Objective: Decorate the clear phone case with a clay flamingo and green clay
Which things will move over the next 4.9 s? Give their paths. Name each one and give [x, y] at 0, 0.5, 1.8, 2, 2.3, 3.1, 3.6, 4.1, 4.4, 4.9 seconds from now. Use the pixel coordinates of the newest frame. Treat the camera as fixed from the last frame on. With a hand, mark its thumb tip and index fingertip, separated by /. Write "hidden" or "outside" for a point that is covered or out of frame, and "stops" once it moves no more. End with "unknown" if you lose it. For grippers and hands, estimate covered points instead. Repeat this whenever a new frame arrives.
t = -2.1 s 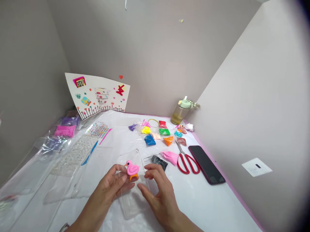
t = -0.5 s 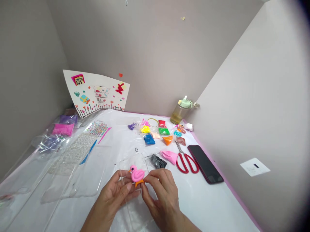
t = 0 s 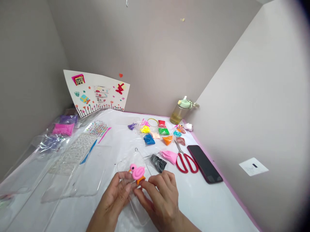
left hand: [132, 181]/[133, 175] [134, 182]/[136, 176] [130, 175]/[131, 175] [128, 173]/[130, 171] [127, 178]/[117, 163] [125, 178]/[129, 170] [125, 178]/[131, 171] [122, 178]/[130, 171] [127, 180]/[129, 174] [127, 180]/[131, 184]
right hand: [140, 183]/[141, 187] [143, 181]/[141, 186] [146, 178]/[152, 174] [139, 188]/[142, 178] [139, 187]/[140, 178] [133, 191]/[134, 182] [132, 196]/[133, 186] [131, 194]/[132, 184] [137, 189]/[137, 177] [136, 192]/[136, 178]

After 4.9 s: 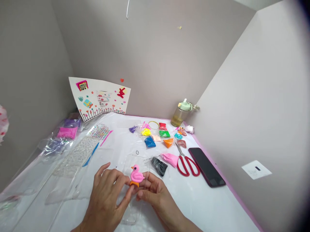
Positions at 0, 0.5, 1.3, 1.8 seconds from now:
left hand: [128, 183]/[131, 187] [130, 184]/[132, 189] [131, 183]/[135, 187] [129, 174]/[128, 175]
right hand: [136, 194]/[137, 181] [136, 194]/[136, 180] [132, 197]/[135, 182] [139, 187]/[140, 176]

